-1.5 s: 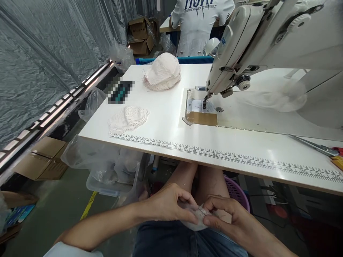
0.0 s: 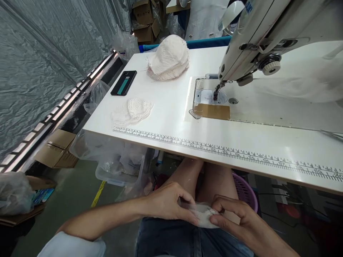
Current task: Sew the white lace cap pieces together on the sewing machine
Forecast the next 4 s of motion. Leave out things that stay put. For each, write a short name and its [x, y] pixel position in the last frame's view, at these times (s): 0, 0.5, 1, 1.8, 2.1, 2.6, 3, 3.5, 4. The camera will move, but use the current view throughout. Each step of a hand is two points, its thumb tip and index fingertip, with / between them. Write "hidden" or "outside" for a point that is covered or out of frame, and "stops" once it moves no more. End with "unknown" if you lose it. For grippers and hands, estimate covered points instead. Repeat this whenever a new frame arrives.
sewn white lace cap piece: [204, 215] [199, 217] [204, 217] [205, 214] [204, 210] [201, 204] [134, 142] [167, 53] [177, 61]
left hand: [203, 227]/[197, 217] [200, 222]/[195, 219] [204, 226]/[200, 219] [203, 224]/[201, 217] [202, 221]/[202, 216] [204, 219]/[206, 213] [154, 168]/[166, 166] [154, 29]/[153, 31] unknown
right hand: [207, 214]/[215, 221] [203, 218]/[208, 226] [201, 222]/[208, 231] [203, 219]/[209, 226] [200, 215]/[208, 223] [201, 208]/[210, 219] unknown

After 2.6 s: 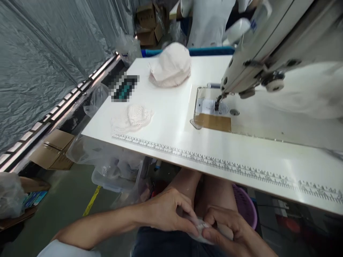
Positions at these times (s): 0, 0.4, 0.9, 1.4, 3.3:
sewn white lace cap piece: [202, 228] [171, 173] [171, 66] [181, 72] [171, 69]
left hand: [204, 242]/[206, 234] [154, 195]/[166, 187] [158, 41]/[157, 42] unknown

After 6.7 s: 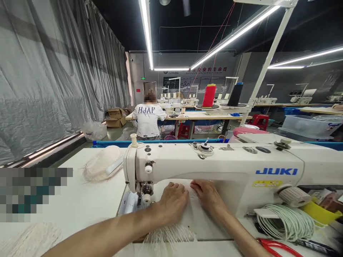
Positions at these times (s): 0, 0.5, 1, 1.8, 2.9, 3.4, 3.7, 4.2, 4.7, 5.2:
white lace panel: [169, 239] [169, 239] [169, 239] [169, 239] [169, 239] [169, 239] [169, 239] [169, 239] [203, 249] [203, 238]
sheer white mesh lining: [190, 196] [196, 194] hidden hidden hidden hidden outside outside outside [205, 244]
left hand: [181, 206]/[186, 200] [188, 207]/[195, 196] outside/[245, 256] unknown
right hand: [188, 185]/[188, 179] [191, 183]/[191, 181] [241, 225]/[242, 252] outside unknown

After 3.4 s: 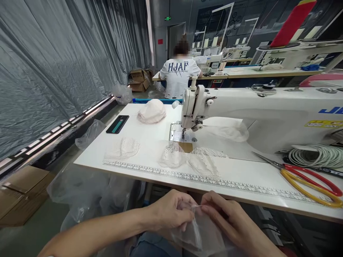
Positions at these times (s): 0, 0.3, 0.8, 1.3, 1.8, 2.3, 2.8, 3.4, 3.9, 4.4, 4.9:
white lace panel: [205, 161] [205, 161] [205, 161] [235, 163] [236, 160] stops
sheer white mesh lining: [197, 230] [206, 198] [214, 167] [236, 167] [237, 161] stops
sheer white mesh lining: [229, 132] [229, 132] [229, 132] [229, 132] [229, 132] [226, 132] [244, 128] [221, 190] [168, 219] [152, 194] [162, 160]
left hand: [193, 216]/[202, 219] [204, 239]/[202, 238] [202, 156]/[204, 149] [220, 159]/[225, 155] [220, 146]/[224, 146] [214, 147]/[218, 144] unknown

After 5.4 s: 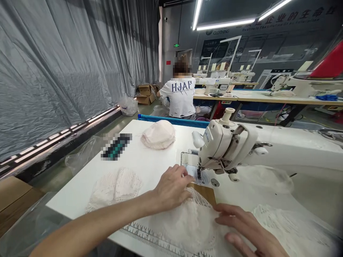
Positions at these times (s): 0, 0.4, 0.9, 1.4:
white lace panel: [189, 218] [193, 221] [194, 206] [196, 207]
sheer white mesh lining: [180, 223] [182, 226] [178, 213] [177, 214]
left hand: [192, 193]/[193, 183] [194, 203]/[189, 200] [196, 196]/[195, 193] [199, 191]/[198, 192]
right hand: [223, 231]/[216, 221] [207, 214]/[210, 212] [199, 195]/[201, 202] [201, 191]/[207, 205]

